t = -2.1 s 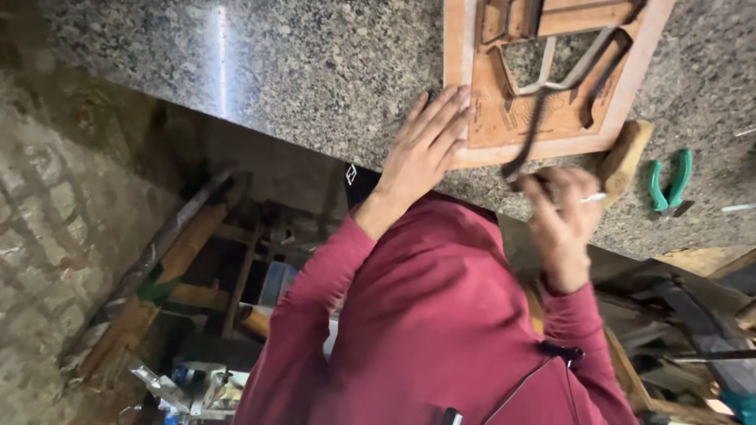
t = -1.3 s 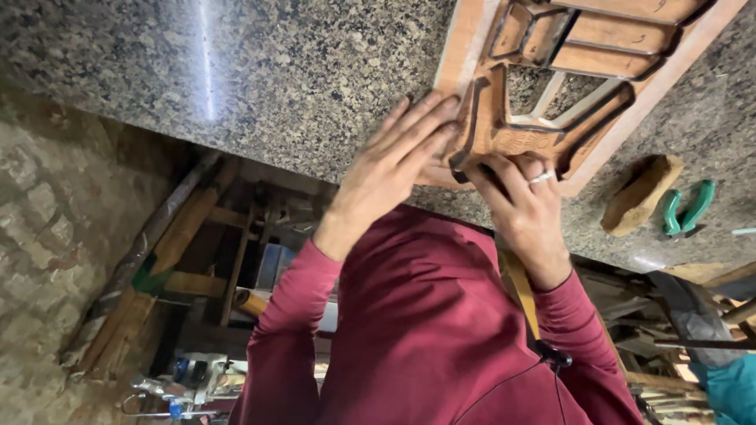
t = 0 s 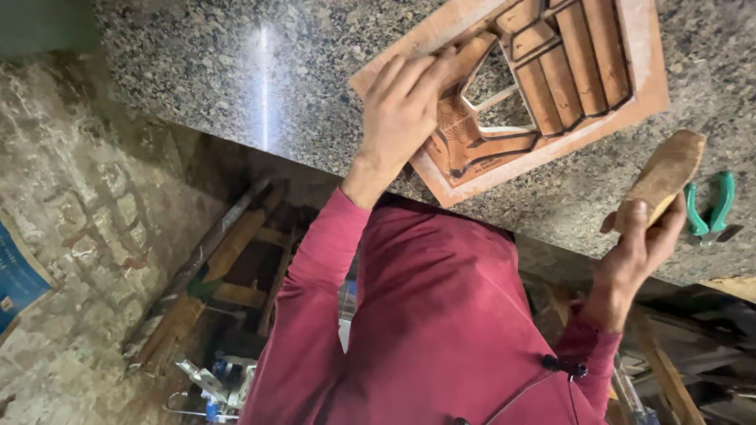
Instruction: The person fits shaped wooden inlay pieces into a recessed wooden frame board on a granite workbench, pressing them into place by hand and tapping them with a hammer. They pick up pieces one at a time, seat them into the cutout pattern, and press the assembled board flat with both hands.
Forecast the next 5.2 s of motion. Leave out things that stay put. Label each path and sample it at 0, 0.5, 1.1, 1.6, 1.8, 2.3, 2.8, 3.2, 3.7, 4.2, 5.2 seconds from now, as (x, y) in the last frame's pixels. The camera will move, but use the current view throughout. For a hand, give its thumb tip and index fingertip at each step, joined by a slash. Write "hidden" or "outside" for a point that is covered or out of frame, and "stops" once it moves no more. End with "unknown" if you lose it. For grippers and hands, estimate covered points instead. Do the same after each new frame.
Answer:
worn wooden block: (661, 179) (624, 145) (584, 68) (577, 50) (511, 29) (502, 32) (527, 34) (565, 79) (530, 78) (465, 59) (647, 144)
left hand: (432, 78)/(447, 51) (440, 87)/(456, 54) (439, 94)/(457, 55) (455, 103)/(464, 55) (461, 99)/(466, 59) (455, 91)/(462, 56) (452, 92)/(455, 51) (423, 91)/(417, 68) (420, 83)/(418, 77) (417, 79)/(407, 54) (390, 98)/(378, 64)
right hand: (639, 205)/(673, 183) (616, 187)/(638, 154) (566, 141)/(634, 93) (535, 90)/(584, 32) (529, 82)/(553, 18) (525, 66)/(546, 5) (531, 67)/(557, 16) (567, 108)/(612, 72) (501, 86)/(509, 48) (496, 79)/(490, 34) (632, 174)/(677, 150)

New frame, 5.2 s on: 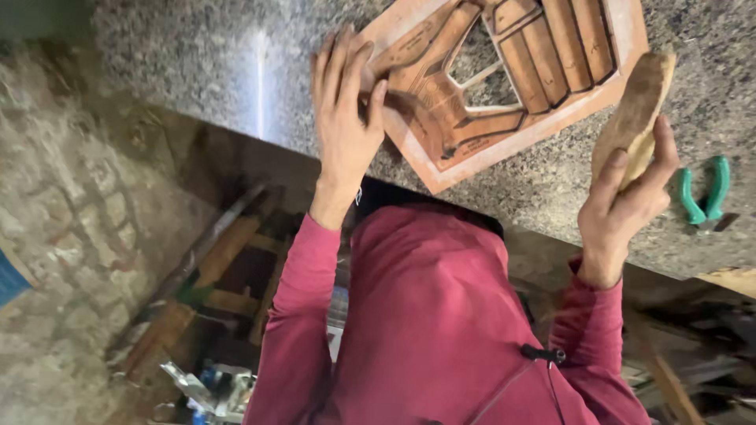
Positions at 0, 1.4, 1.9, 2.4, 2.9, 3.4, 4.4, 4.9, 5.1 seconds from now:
wooden cutting die board: (496, 59) (500, 140) stops
worn wooden block: (634, 118) (422, 76) (401, 45) (459, 58) (480, 71) (476, 84) (469, 70) (407, 17) (399, 32)
wooden-handled hammer: hidden hidden hidden hidden (525, 218) (509, 179) (533, 233) (557, 223) (558, 225)
left hand: (379, 81)/(366, 45) (399, 72)/(388, 26) (371, 50)/outside (398, 66)/(420, 12) (459, 70)/(466, 43) (442, 81)/(480, 55) (436, 70)/(461, 32) (375, 27)/outside (386, 52)/(395, 3)
right hand: (621, 152)/(664, 126) outside unknown

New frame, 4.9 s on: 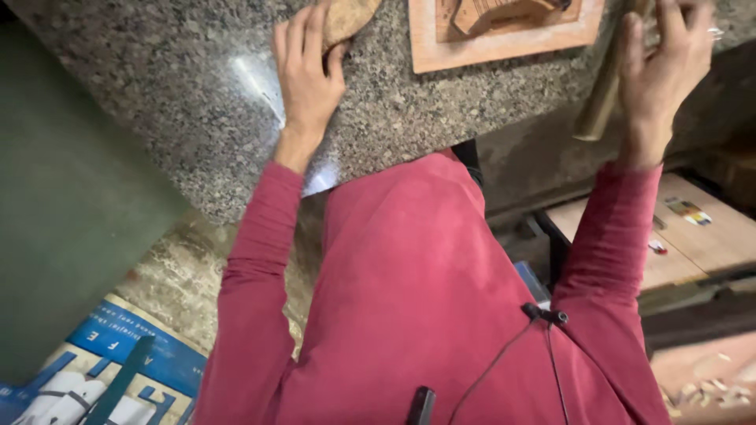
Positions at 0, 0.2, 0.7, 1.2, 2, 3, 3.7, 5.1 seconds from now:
worn wooden block: (348, 17) (349, 31) (330, 35) (330, 35) (330, 35) (376, 31) (430, 48) (413, 71)
left hand: (342, 47)/(322, 5) (361, 56)/(339, 16) (427, 72)/(422, 41) (429, 72)/(425, 40) (420, 65)/(415, 35) (364, 64)/(347, 48) (418, 76)/(395, 38) (404, 106)/(387, 78)
right hand: (623, 31)/(642, 3) (527, 69)/(557, 18) (506, 72)/(527, 23) (557, 43)/(546, 33) (540, 53)/(530, 28) (518, 56)/(517, 35) (510, 73)/(510, 43) (440, 99)/(466, 67)

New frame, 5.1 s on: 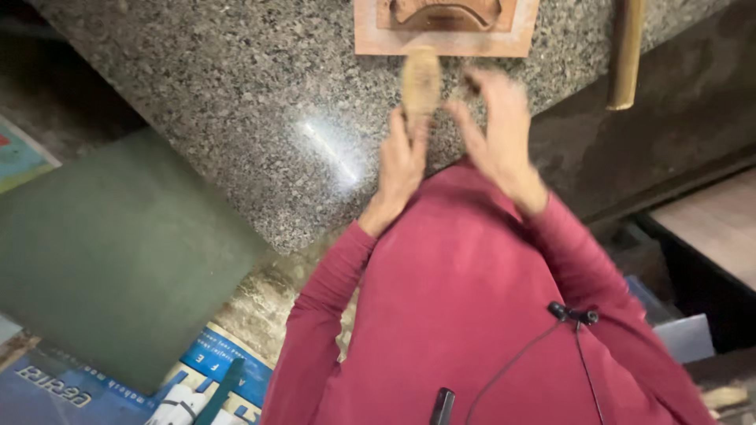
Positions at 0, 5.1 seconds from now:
worn wooden block: (421, 89) (543, 18)
right hand: (454, 108)/(471, 73) (523, 74)/(557, 25)

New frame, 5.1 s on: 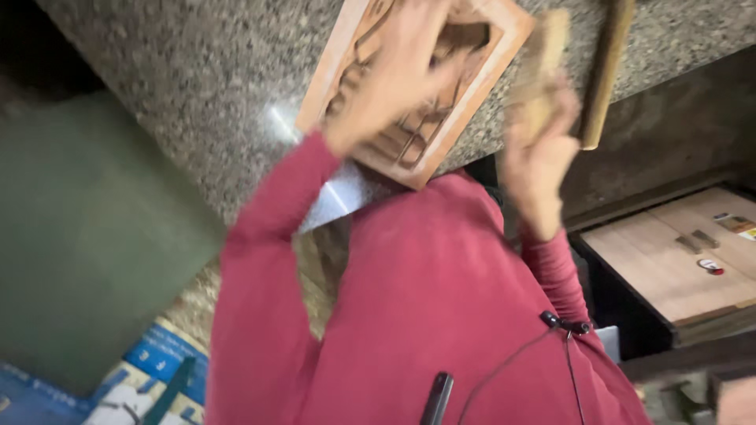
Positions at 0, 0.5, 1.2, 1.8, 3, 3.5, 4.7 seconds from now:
worn wooden block: (540, 73) (400, 94) (478, 40) (476, 29) (473, 24) (450, 23) (439, 17)
wooden-handled hammer: (607, 65) (611, 38) (672, 55) (537, 30) (608, 45) (689, 8) (497, 17)
right hand: (509, 114)/(546, 77) (590, 73)/(624, 38) (617, 103)/(676, 55) (562, 91)/(566, 37) (587, 82)/(603, 44) (624, 80)/(696, 23) (523, 54)/(528, 11)

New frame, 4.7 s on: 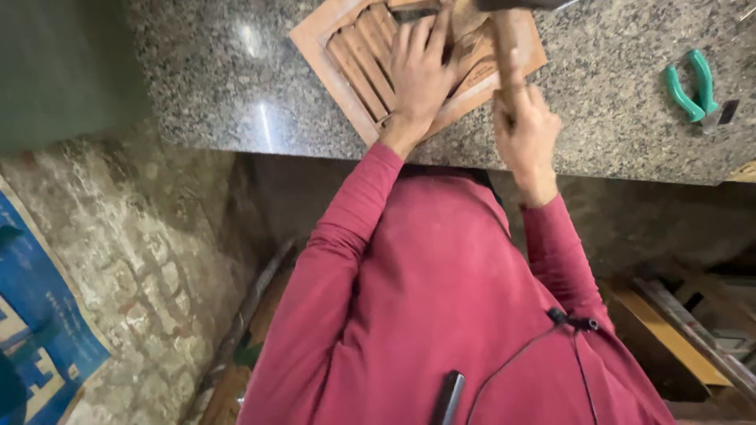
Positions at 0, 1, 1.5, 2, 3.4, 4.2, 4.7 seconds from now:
worn wooden block: (465, 24) outside outside (433, 13) (457, 44) (409, 39) (400, 44)
wooden-handled hammer: (510, 53) (655, 38) (593, 82) (574, 115) (589, 130) (595, 125) (588, 130)
left hand: (463, 39)/(448, 2) (453, 18)/outside outside (412, 30)/(407, 1) (436, 74)/(426, 39) (402, 65)/(379, 33) (394, 67)/(371, 34)
right hand: (512, 97)/(538, 60) (607, 95)/(690, 43) (578, 107)/(609, 69) (563, 137)/(582, 111) (570, 150)/(616, 118) (593, 149)/(608, 126) (578, 140)/(600, 125)

